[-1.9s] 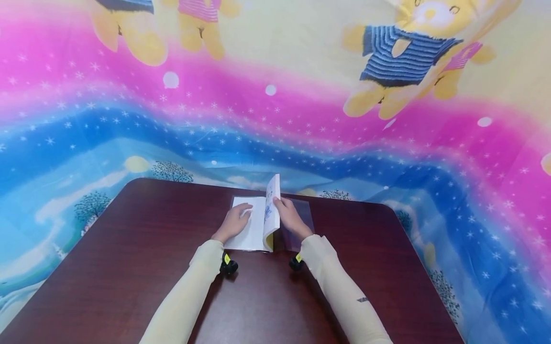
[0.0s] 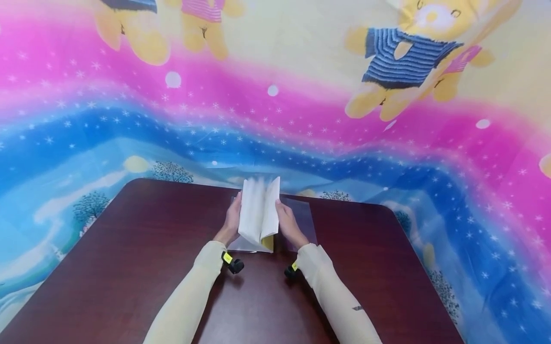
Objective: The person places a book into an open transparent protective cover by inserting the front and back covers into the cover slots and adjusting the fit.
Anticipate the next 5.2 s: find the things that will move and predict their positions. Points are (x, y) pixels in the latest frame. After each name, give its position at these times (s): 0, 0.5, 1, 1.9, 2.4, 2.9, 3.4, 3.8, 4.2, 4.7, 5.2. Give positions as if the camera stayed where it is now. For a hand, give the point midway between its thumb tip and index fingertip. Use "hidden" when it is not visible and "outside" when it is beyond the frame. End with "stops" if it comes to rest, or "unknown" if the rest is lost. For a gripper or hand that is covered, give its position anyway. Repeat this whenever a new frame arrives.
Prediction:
left hand: (246, 190) (244, 191) (242, 192) (240, 205) (239, 213) (256, 201) (270, 195) (273, 193) (278, 196) (282, 206) (280, 210)
right hand: (274, 205) (273, 204) (272, 205) (274, 205) (275, 207) (279, 203) (280, 199) (280, 197) (288, 205) (297, 229) (299, 231)

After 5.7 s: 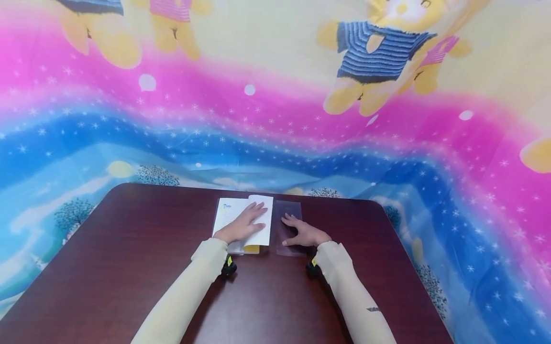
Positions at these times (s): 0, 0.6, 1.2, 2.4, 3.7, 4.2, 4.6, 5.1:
transparent plastic book cover: (273, 226) hidden hidden (277, 227) hidden hidden (284, 228) (285, 227)

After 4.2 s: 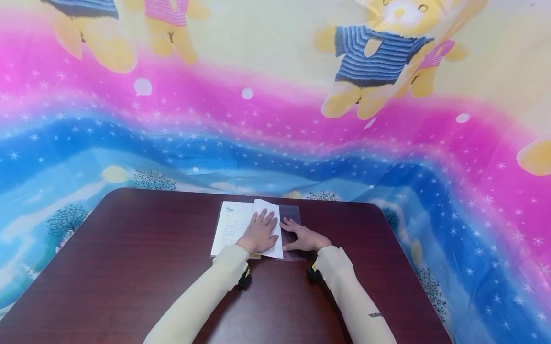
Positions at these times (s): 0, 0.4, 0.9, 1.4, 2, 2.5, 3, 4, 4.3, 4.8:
transparent plastic book cover: hidden (283, 232) (284, 231) hidden hidden (286, 232) (288, 232) (292, 231) stops
left hand: (280, 227) (280, 225) (279, 223) (270, 214) (269, 215) (272, 217) (271, 217) (274, 219) stops

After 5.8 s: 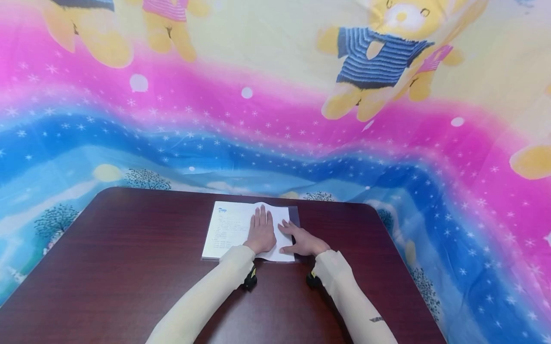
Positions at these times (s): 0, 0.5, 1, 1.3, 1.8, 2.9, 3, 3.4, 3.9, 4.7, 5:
transparent plastic book cover: (293, 230) (294, 228) (294, 226) (294, 226) hidden hidden (296, 224) (267, 235) (265, 235) (260, 234) (260, 235)
left hand: (273, 222) (274, 222) (267, 228) (263, 230) (266, 231) (271, 232) stops

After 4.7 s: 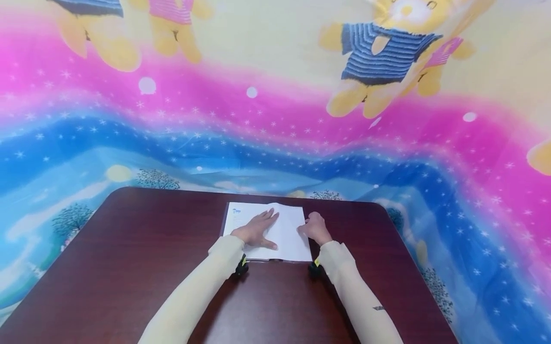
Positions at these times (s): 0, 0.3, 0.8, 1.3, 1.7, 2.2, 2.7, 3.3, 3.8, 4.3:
yellow paperback book: (266, 231) (266, 232) (267, 231) (269, 230) (266, 230) (252, 234) (249, 232) stops
transparent plastic book cover: (267, 233) (267, 233) (268, 233) (270, 232) (268, 232) (256, 234) (249, 232) stops
left hand: (280, 231) (281, 231) (280, 231) (281, 230) (278, 216) (266, 204) (248, 217) (236, 226) (237, 232) (247, 235)
right hand: (307, 224) (307, 223) (304, 222) (304, 212) (297, 203) (273, 201) (261, 213) (277, 216) (273, 217) (267, 216)

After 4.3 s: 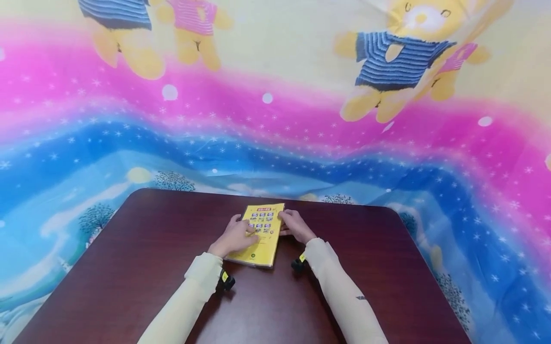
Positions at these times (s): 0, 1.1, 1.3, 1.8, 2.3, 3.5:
yellow paperback book: (258, 234) (263, 215) (265, 215) (272, 221) (279, 226) (282, 231)
transparent plastic book cover: (258, 234) (263, 215) (265, 215) (272, 221) (279, 226) (282, 231)
left hand: (260, 236) (260, 208) (258, 207) (258, 214) (262, 223) (267, 235)
right hand: (280, 218) (274, 222) (278, 221) (288, 225) (295, 229) (298, 236)

